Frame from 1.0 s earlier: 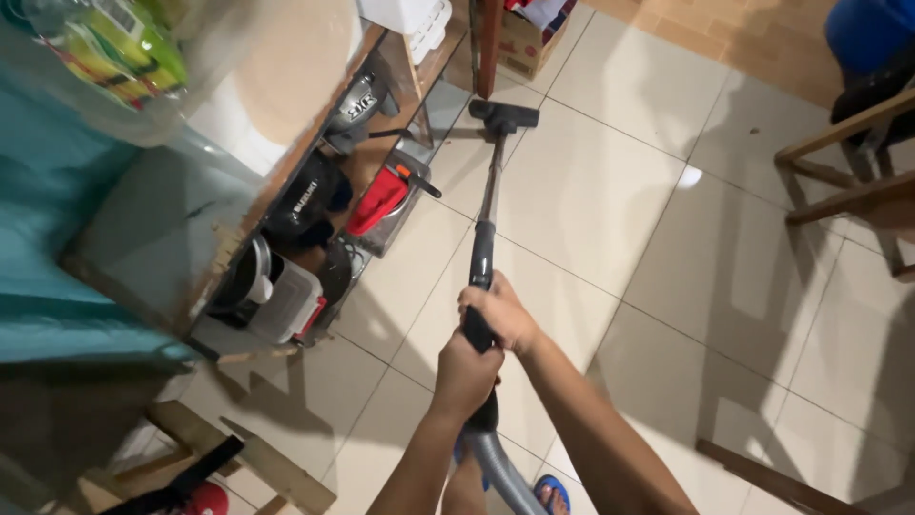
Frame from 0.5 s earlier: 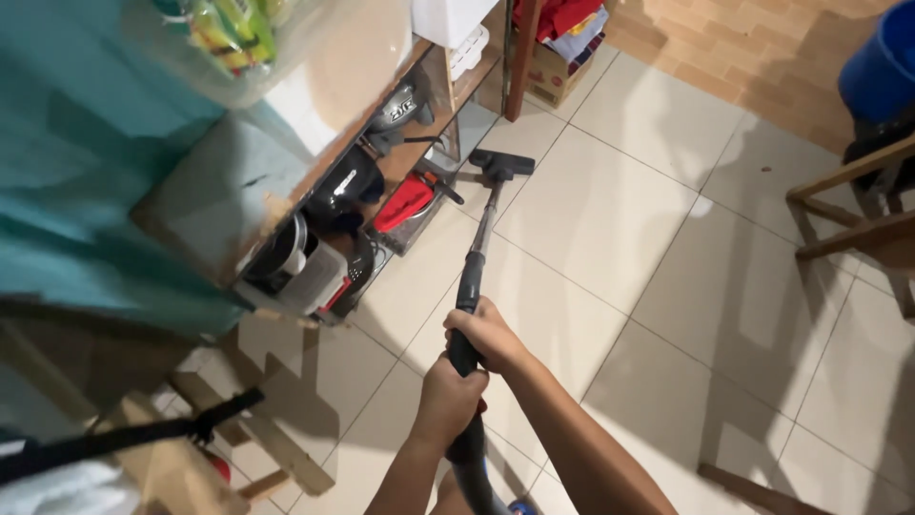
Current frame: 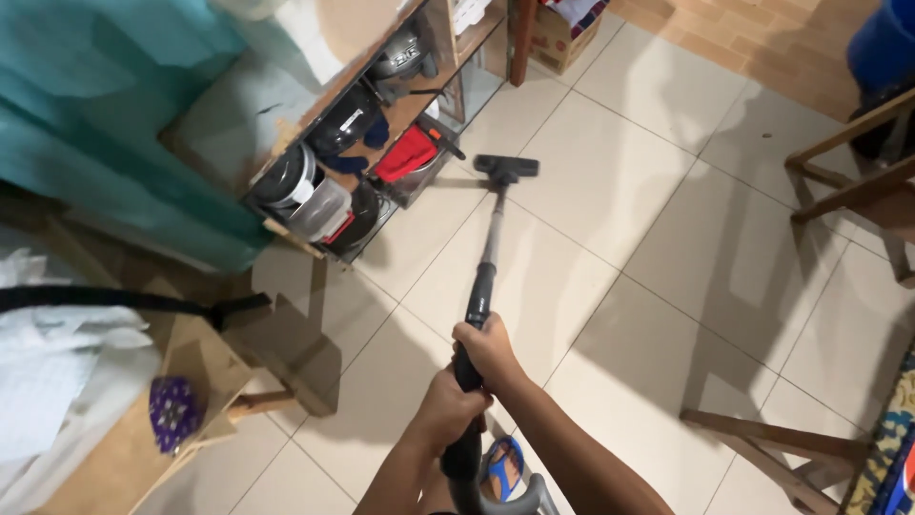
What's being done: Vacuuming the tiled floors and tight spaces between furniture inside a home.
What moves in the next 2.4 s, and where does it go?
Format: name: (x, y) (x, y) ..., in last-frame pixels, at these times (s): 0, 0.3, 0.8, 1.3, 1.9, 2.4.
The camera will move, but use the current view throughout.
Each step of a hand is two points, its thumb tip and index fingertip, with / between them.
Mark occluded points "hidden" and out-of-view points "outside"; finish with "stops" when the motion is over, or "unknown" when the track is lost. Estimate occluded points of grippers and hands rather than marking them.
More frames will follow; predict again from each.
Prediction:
vacuum cleaner wand with floor head and hose: (483, 286) (495, 299) (480, 280) (389, 398) (446, 363) (606, 231)
left hand: (486, 392)/(486, 383) (493, 426)/(495, 410) (481, 376)/(485, 368) outside/(351, 510) (366, 472)/(380, 450) (551, 305)/(557, 299)
right hand: (456, 327)/(465, 327) (462, 350)/(474, 345) (459, 313)/(463, 316) (345, 446)/(357, 439) (404, 389)/(405, 392) (558, 253)/(558, 261)

